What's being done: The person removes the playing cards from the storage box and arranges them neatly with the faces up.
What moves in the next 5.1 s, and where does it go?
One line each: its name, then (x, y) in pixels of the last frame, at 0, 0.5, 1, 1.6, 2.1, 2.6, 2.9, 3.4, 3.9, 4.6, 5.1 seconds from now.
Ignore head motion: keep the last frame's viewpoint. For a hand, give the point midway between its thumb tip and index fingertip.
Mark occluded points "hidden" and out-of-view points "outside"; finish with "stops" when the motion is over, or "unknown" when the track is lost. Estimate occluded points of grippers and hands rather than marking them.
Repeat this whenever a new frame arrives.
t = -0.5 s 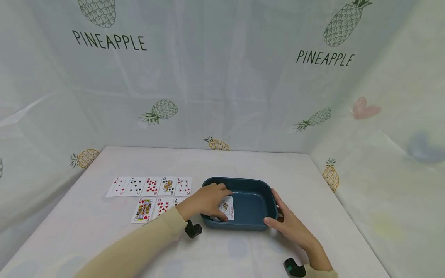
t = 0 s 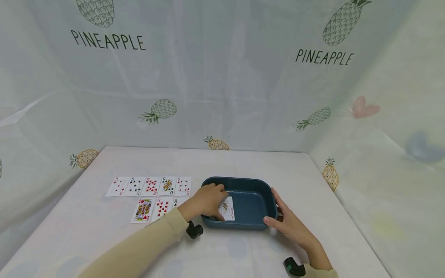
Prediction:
joker playing card: (226, 207) (227, 207) (228, 204) (227, 201) (219, 191) (199, 187) (185, 188) (158, 195) (133, 201) (124, 209) (125, 208)
left hand: (227, 212) (229, 211) (232, 208) (231, 204) (222, 194) (201, 190) (186, 192) (157, 200) (132, 207) (122, 215) (122, 215)

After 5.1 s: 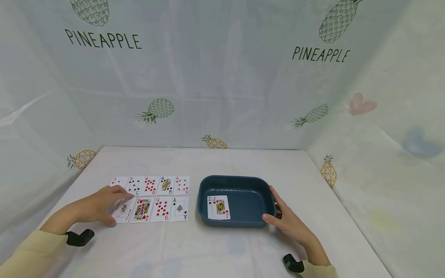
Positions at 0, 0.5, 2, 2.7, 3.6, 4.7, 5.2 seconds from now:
jack of hearts card: (220, 207) (220, 207) (220, 207) (220, 209) (223, 205) (217, 192) (194, 189)
left hand: (121, 215) (142, 196) (225, 208) (225, 212) (229, 208) (222, 195) (200, 192)

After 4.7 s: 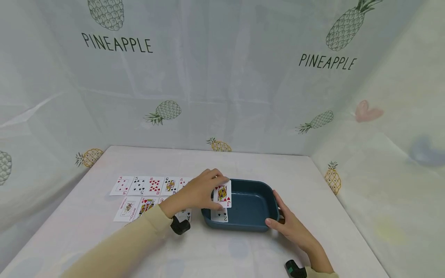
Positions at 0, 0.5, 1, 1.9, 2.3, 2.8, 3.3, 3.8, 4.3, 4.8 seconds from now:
jack of hearts card: (222, 193) (200, 189) (164, 190) (108, 201) (106, 207) (109, 208) stops
left hand: (227, 197) (204, 193) (166, 194) (108, 207) (105, 212) (108, 214) (113, 208) (141, 185) (172, 175) (199, 184)

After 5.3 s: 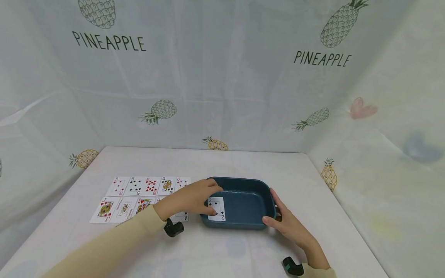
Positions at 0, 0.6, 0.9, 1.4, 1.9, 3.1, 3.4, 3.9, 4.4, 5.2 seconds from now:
two of spades card: (217, 208) (218, 208) (219, 208) (223, 208) (224, 205) (189, 187) (169, 187) (130, 190) (104, 197) (84, 208)
left hand: (220, 205) (221, 210) (221, 212) (227, 210) (229, 207) (193, 189) (171, 188) (133, 193) (105, 201) (84, 213)

